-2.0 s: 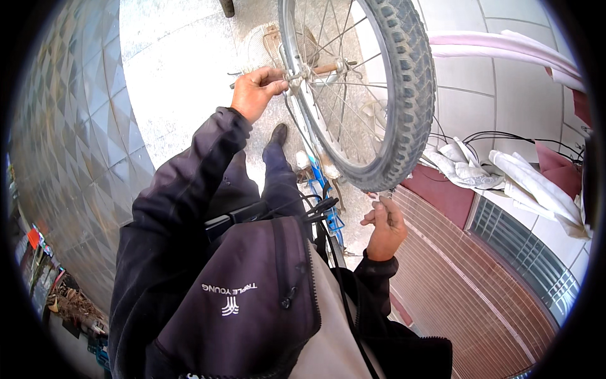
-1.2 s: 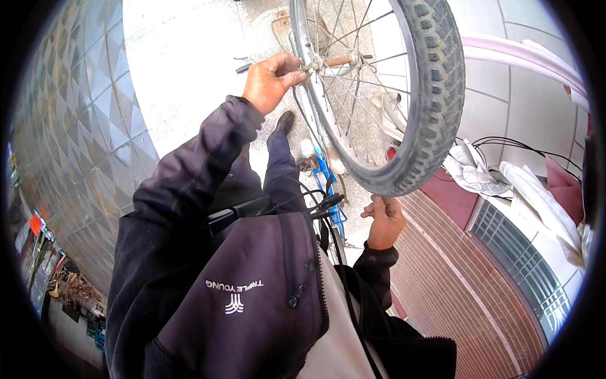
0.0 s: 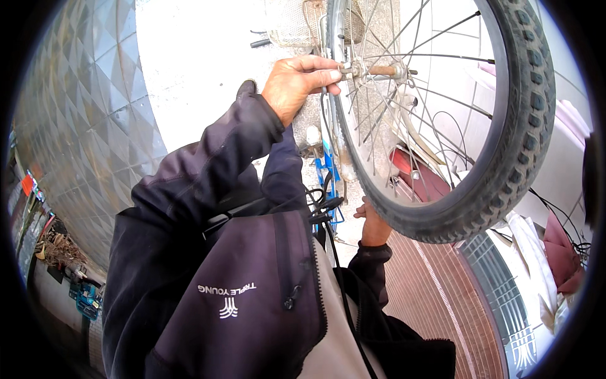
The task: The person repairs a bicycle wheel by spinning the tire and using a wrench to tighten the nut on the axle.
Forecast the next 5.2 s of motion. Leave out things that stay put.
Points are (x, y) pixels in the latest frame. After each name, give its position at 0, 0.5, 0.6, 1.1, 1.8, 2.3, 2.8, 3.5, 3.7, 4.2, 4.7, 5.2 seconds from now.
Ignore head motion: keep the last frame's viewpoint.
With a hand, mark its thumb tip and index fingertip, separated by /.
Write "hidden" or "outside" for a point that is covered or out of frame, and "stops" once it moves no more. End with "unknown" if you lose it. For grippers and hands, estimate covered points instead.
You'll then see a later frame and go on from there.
left hand: (335, 74)/(339, 67) (334, 79)/(339, 71) (334, 79)/(339, 71) (336, 82)/(340, 70) (343, 86)/(337, 74) (341, 83)/(339, 74) (333, 83)/(335, 72) (337, 83)/(337, 75) (339, 82)/(339, 72) (340, 80)/(332, 75) (330, 75)/(330, 76) (313, 68)/(313, 70)
right hand: (368, 201)/(367, 197) (356, 196)/(354, 196) (355, 195)/(353, 193) (350, 189)/(349, 185) (351, 188)/(351, 185) (351, 188)/(351, 184) (370, 193)/(371, 185) (370, 197)/(371, 192) (370, 200)/(375, 193) (389, 197)/(399, 189) (431, 167)/(430, 158) (417, 100)/(413, 91)

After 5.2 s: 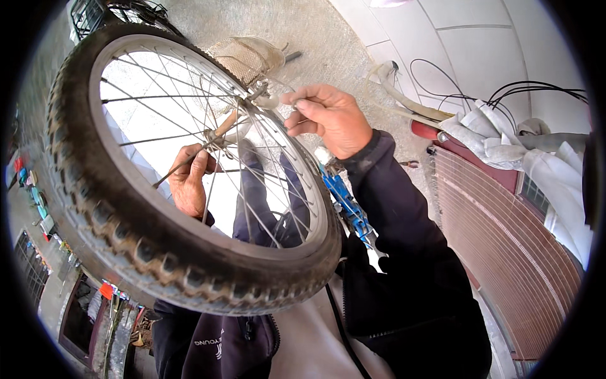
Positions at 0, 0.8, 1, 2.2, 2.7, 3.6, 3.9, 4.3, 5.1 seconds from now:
small metal axle fastener: (284, 99) (267, 101) (263, 88) (254, 91) (253, 96) (258, 98) (254, 96) stops
left hand: (203, 152)/(208, 150) (194, 157)/(200, 160) (195, 157)/(198, 154) (195, 155)/(200, 156) (196, 153)/(199, 154) (195, 154)/(199, 150) (194, 155)/(194, 141) (187, 158)/(187, 140) (186, 159)/(185, 140)
right hand: (305, 103)/(293, 98) (274, 100)/(267, 99) (273, 88)/(265, 86) (262, 96)/(255, 88) (263, 88)/(261, 89) (271, 95)/(270, 96) (271, 94)/(269, 95) (271, 88)/(270, 89) (269, 86)/(268, 87)

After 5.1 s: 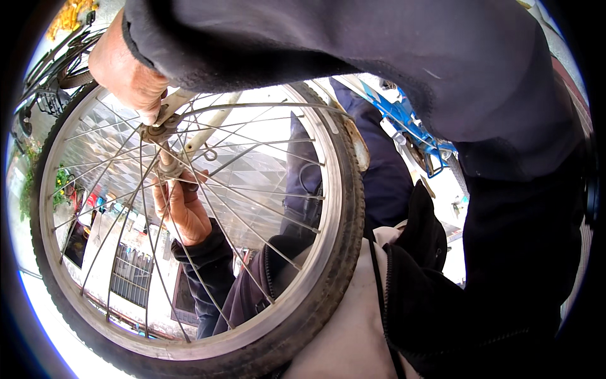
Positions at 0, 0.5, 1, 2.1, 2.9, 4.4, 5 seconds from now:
small metal axle fastener: hidden hidden (166, 190) (176, 178) (186, 176) (167, 186) (172, 176)
small metal axle fastener: (151, 124) (155, 118) (158, 111) hidden hidden hidden hidden
left hand: (173, 181)/(164, 162) (178, 177)/(182, 163) (189, 162)/(193, 146) (193, 167)/(193, 156) (201, 186)/(191, 176) (194, 168)/(192, 161) (191, 146)/(198, 139)
right hand: (164, 87)/(173, 80) (164, 87)/(172, 77) (180, 65)/(182, 45) (182, 57)/(191, 26) (174, 95)/(200, 39) (186, 59)/(205, 38) (224, 20)/(220, 19)

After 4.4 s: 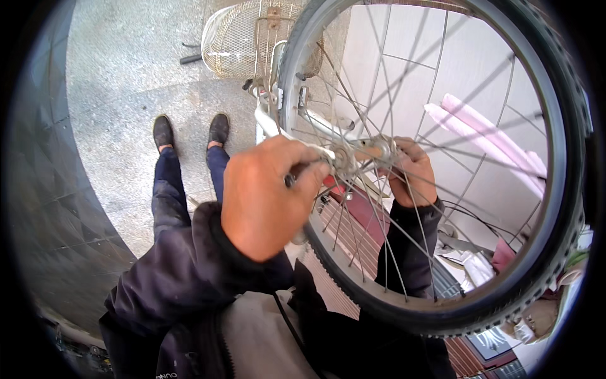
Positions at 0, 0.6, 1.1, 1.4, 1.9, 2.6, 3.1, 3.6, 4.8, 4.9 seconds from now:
small metal axle fastener: (328, 163) (326, 160) (331, 159) (322, 155) (308, 164) (308, 164) (305, 167) (311, 171) (319, 175) (317, 174)
small metal axle fastener: hidden hidden (373, 129) (381, 138) (387, 143) (387, 143) (387, 143) (387, 143) (401, 145) (402, 145)
left hand: (316, 170)/(310, 161) (296, 139)/(293, 138) (300, 134)/(297, 136) (295, 133)/(290, 137) (255, 123)/(255, 128) (277, 131)/(277, 138) (275, 113)/(277, 121) (280, 113)/(281, 122) (290, 120)/(286, 137) (290, 120)/(288, 138)
right hand: (397, 150)/(386, 140) (372, 128)/(362, 116) (374, 130)/(365, 115) (381, 136)/(370, 123) (386, 146)/(376, 137) (382, 147)/(371, 141) (392, 142)/(383, 136) (396, 138)/(385, 133) (403, 136)/(394, 129) (404, 136)/(395, 129)

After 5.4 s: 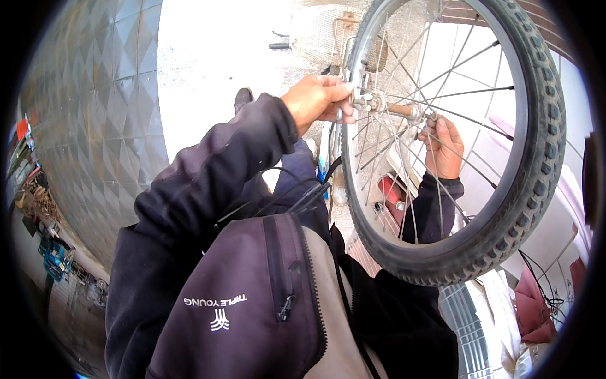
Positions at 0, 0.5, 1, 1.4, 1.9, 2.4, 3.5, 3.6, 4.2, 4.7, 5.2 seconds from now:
small metal axle fastener: (356, 96) (351, 98) (359, 102) (360, 99) (362, 98) (360, 98) hidden hidden hidden hidden (345, 85)
small metal axle fastener: (431, 117) (430, 117) (432, 119) (433, 120) (428, 116) (426, 117) (416, 110) (416, 109) (416, 110) hidden hidden
left hand: (349, 83)/(350, 95) (345, 86)/(350, 95) (357, 92)/(359, 105) (360, 94)/(354, 101) (358, 97)/(349, 90) (353, 93)/(348, 88) (334, 78)/(333, 51) (332, 77)/(330, 47) (330, 80)/(321, 56) (325, 77)/(319, 58) (343, 84)/(332, 76)
right hand: (441, 121)/(434, 115) (443, 120)/(435, 115) (445, 122)/(437, 116) (445, 124)/(438, 116) (435, 128)/(430, 118) (417, 139)/(424, 120) (396, 132)/(413, 114) (393, 132)/(411, 115) (391, 159)/(416, 117) (394, 135)/(416, 118) (400, 111)/(413, 109)

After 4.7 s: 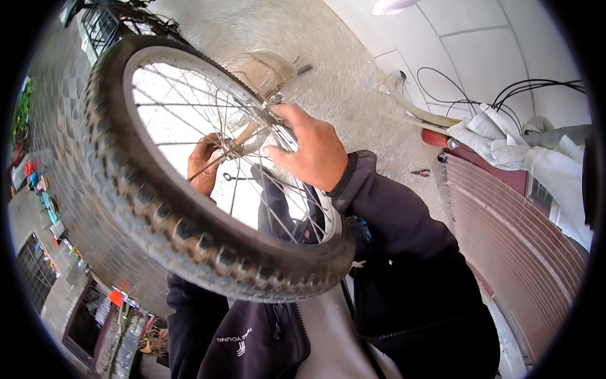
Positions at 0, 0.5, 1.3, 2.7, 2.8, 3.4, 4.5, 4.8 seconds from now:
left hand: (219, 153)/(219, 137) (238, 140)/(239, 136) (244, 142)/(244, 128) (259, 161)/(252, 151) (257, 161)/(245, 148) (253, 157)/(236, 131) (323, 184)/(323, 189) (322, 186)/(324, 189)
right hand: (269, 150)/(278, 113) (275, 118)/(290, 99) (280, 105)/(297, 91) (272, 115)/(290, 100) (272, 114)/(290, 99) (269, 115)/(286, 101) (273, 114)/(291, 96) (273, 113)/(291, 95)

